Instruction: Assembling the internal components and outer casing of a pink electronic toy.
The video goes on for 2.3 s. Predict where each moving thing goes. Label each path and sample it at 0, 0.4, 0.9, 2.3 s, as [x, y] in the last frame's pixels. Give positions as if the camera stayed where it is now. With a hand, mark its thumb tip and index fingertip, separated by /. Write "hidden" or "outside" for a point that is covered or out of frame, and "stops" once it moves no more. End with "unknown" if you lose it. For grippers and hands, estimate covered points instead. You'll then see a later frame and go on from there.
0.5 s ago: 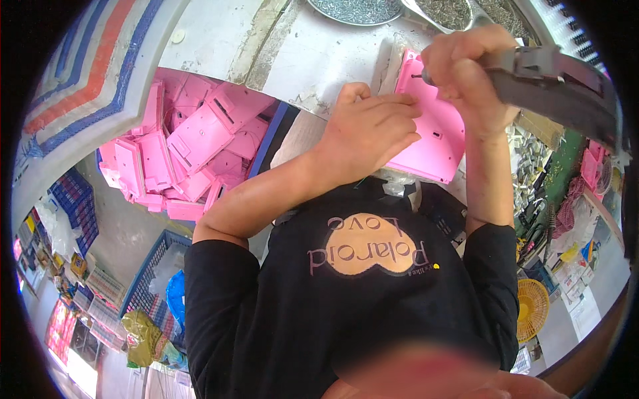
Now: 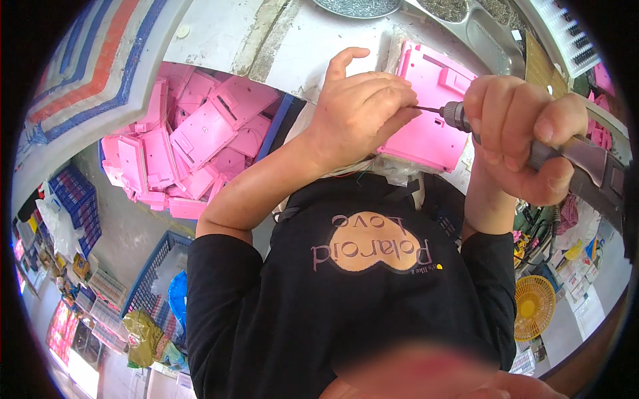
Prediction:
gray electric screwdriver: [567, 160] [544, 148] [495, 176] [461, 244]
left hand: [409, 111]/[411, 102] outside outside [388, 140]/[416, 120]
right hand: [565, 199]/[540, 135] [510, 157]/[497, 113] [398, 149]/[418, 137] [384, 211]/[404, 193]

